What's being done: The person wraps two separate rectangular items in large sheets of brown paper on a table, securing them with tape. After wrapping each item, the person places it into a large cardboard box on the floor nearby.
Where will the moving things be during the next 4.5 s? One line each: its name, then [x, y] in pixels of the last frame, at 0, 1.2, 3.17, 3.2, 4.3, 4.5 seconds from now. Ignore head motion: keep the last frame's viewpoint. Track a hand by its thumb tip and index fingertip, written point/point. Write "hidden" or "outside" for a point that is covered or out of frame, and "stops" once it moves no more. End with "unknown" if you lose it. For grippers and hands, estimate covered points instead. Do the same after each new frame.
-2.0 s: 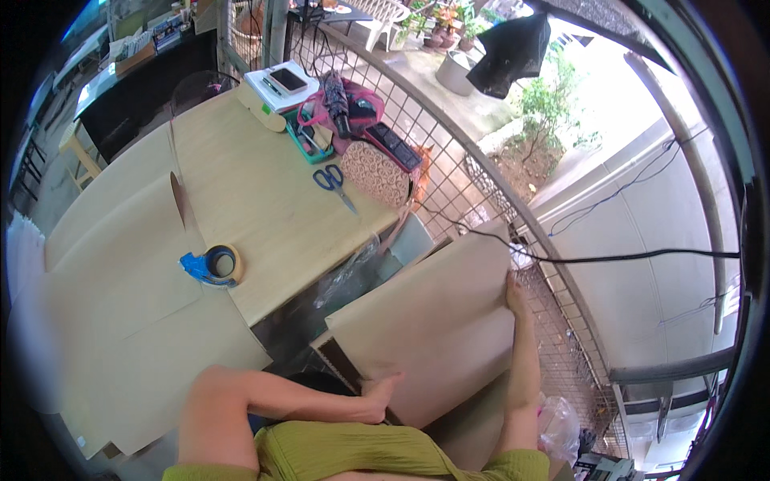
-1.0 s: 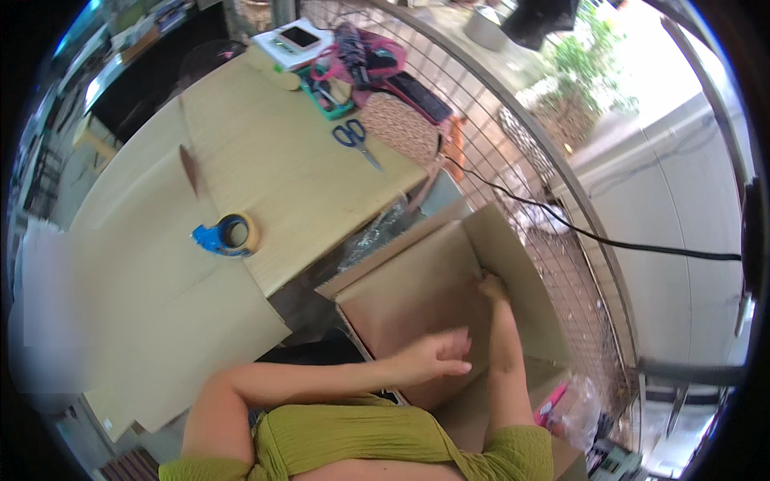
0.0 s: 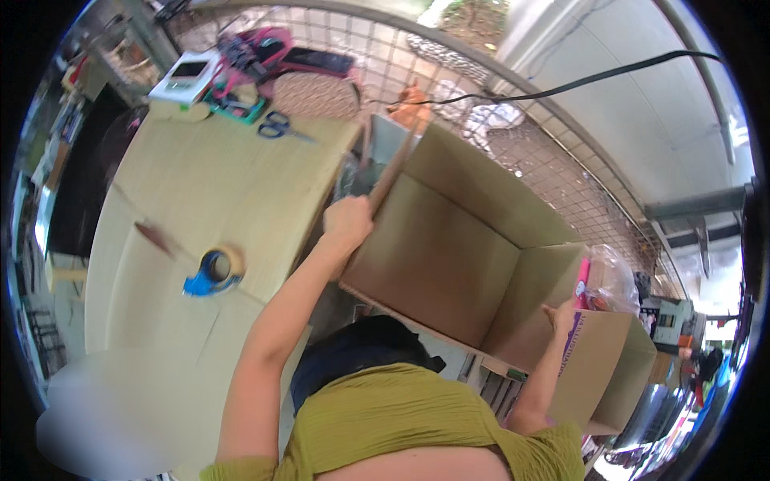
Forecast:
large brown paper sheet: [162, 331] [162, 331] [124, 334] [121, 330] [156, 341] [153, 346]
large open cardboard box: [463, 253] [437, 212] stops
left hand: [371, 213]/[362, 209] [250, 345]/[212, 339] [68, 315]/[53, 307] [75, 316]/[61, 307] outside unknown
right hand: [553, 306]/[578, 294] [347, 308]/[331, 289] [101, 291]/[82, 280] [100, 288]/[82, 274] [115, 256]/[110, 243] [99, 281]/[94, 268]

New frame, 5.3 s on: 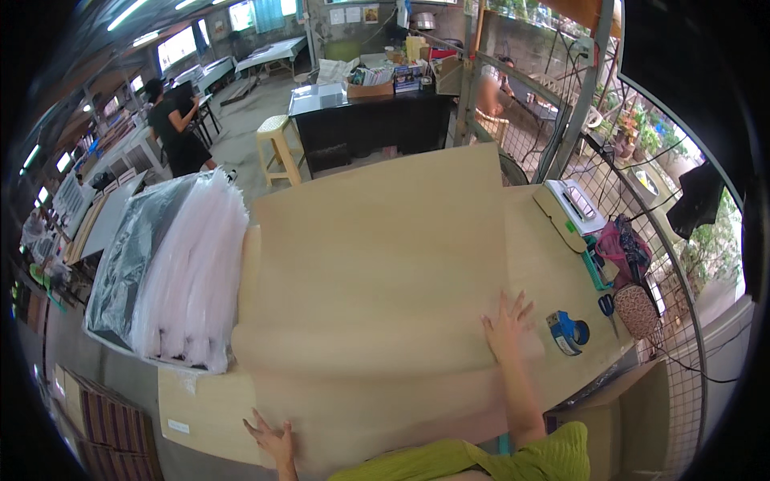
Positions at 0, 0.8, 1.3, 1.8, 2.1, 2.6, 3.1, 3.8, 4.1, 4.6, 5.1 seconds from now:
blue tape dispenser: [568, 333] [539, 312] [415, 241] hidden hidden hidden hidden hidden hidden hidden hidden
left hand: [289, 422]/[250, 410] [409, 266]/[395, 240] [342, 293]/[322, 267] outside outside outside/[124, 476] [69, 400]/[70, 394] [41, 288]/[44, 292] [56, 259]/[56, 259] [87, 189]/[87, 193] [210, 178]/[213, 180]
right hand: [486, 319]/[505, 292] [544, 341]/[554, 327] [413, 272]/[408, 253] outside outside [139, 451]/[134, 443] [150, 390]/[155, 385] [147, 381]/[153, 385] [140, 290]/[147, 288] [153, 276]/[160, 278] [207, 244]/[213, 250]

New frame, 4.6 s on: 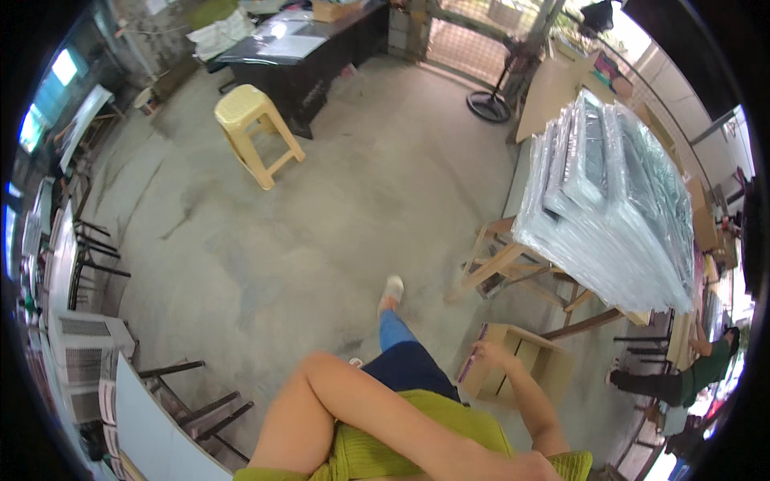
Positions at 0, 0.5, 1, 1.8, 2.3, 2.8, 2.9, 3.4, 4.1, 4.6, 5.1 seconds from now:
left hand: outside [317, 189]/[314, 193] [381, 95]/[377, 100] [505, 38]/[501, 36] [509, 48]/[510, 49] [508, 46]/[507, 45] [510, 46]/[506, 44] [481, 62]/[472, 62] [458, 143]/[463, 148] [380, 266]/[384, 274] [459, 366]/[459, 359]
right hand: [472, 360]/[473, 349] [450, 245]/[452, 245] [480, 150]/[482, 154] [525, 97]/[528, 103] [499, 106]/[497, 111] [501, 99]/[500, 107] [500, 99]/[499, 107] [458, 105]/[455, 113] [445, 93]/[450, 111] [297, 197]/[298, 199] [277, 467]/[274, 471]

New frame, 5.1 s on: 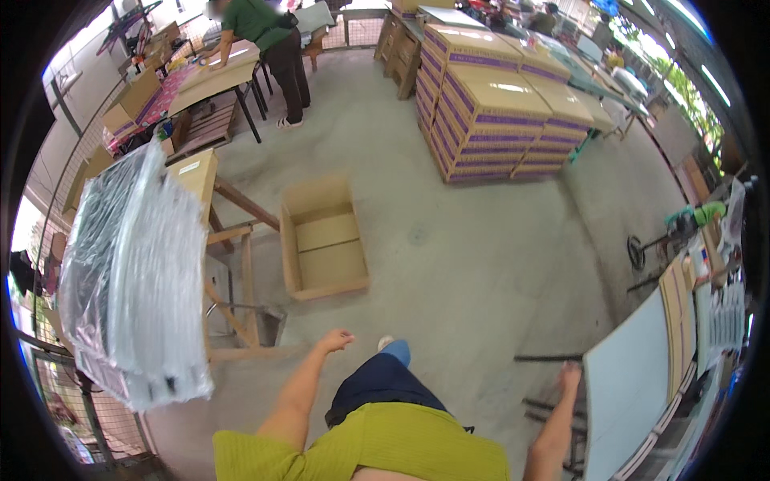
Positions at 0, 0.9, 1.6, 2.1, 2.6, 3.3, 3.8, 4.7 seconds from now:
large brown paper sheet: [89, 299] [89, 299] [89, 299] [89, 299] [89, 270] [83, 282] [84, 279] [84, 288]
blue tape dispenser: [55, 308] [55, 308] [55, 308] [55, 308] [55, 308] [55, 308] [54, 309] [37, 272]
left hand: [340, 340]/[334, 340] [306, 170]/[305, 178] [195, 112]/[183, 116] [115, 161]/[109, 169] [110, 169]/[96, 184] [91, 195]/[89, 208] [82, 215]/[81, 227] [84, 265]/[83, 277]
right hand: [541, 373]/[546, 368] [430, 140]/[430, 142] [274, 78]/[271, 81] [183, 96]/[179, 98] [90, 165]/[86, 173] [58, 286]/[53, 297] [59, 308]/[57, 316] [54, 271]/[49, 272]

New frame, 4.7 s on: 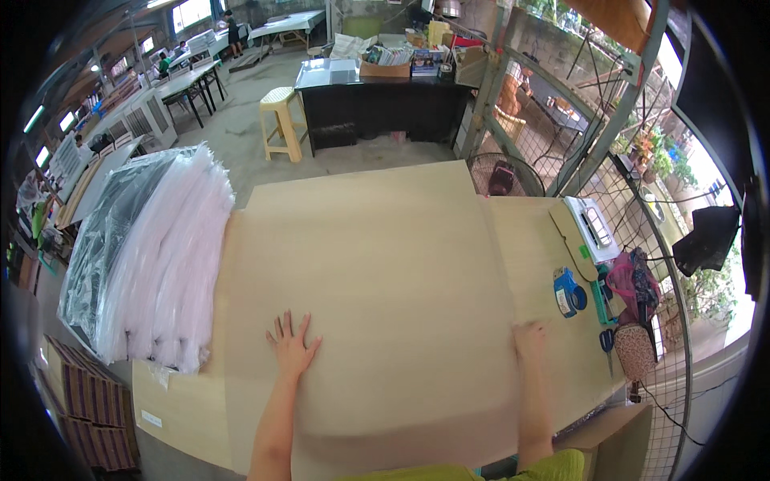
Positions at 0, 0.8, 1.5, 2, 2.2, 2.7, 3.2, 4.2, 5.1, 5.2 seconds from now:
plastic-wrapped black rectangular panel: [120, 234] [120, 234] [109, 236] [121, 309] [150, 356] [188, 382] [371, 337] [363, 325] [367, 318] [364, 317]
left hand: [320, 339]/[306, 315] [182, 350]/[172, 341] [83, 293]/[95, 291] [109, 401]/[114, 392] [112, 445]/[131, 434] [171, 475]/[160, 476] [258, 409]/[243, 385] [267, 322]/[274, 332] [250, 362]/[258, 370] [247, 360]/[254, 367]
right hand: [520, 327]/[539, 319] [448, 269]/[450, 246] [288, 315]/[287, 304] [270, 300]/[273, 285] [225, 204]/[237, 222] [290, 320]/[312, 313] [509, 347]/[519, 351] [462, 305]/[473, 311] [462, 348]/[463, 359] [458, 344]/[460, 356]

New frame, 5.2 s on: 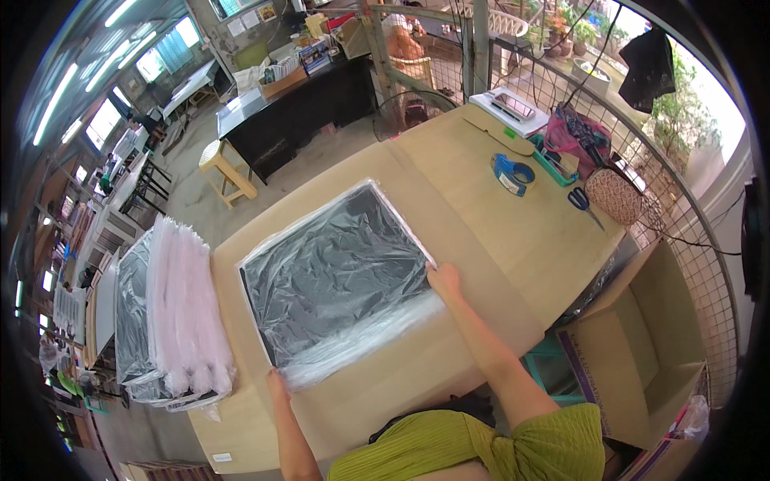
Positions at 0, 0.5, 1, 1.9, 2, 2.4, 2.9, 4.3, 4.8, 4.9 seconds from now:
large brown paper sheet: [367, 295] [367, 295] [364, 313] [362, 265] [367, 264] [379, 314] [373, 290] [343, 291] [323, 271] [325, 272]
left hand: [269, 364]/[279, 368] [312, 388]/[290, 380] [395, 445]/[390, 420] [375, 427]/[372, 426] [378, 435]/[377, 433] outside [346, 358]/[324, 334] [386, 352]/[359, 337] [387, 361]/[345, 347] [385, 361]/[343, 348]
right hand: [424, 263]/[435, 274] [441, 272]/[451, 264] [453, 312]/[447, 292] [474, 371]/[460, 371] [477, 378]/[461, 379] [516, 426]/[499, 428] [399, 277]/[394, 265] [374, 332]/[363, 327] [359, 325]/[349, 323] [357, 324]/[349, 321]

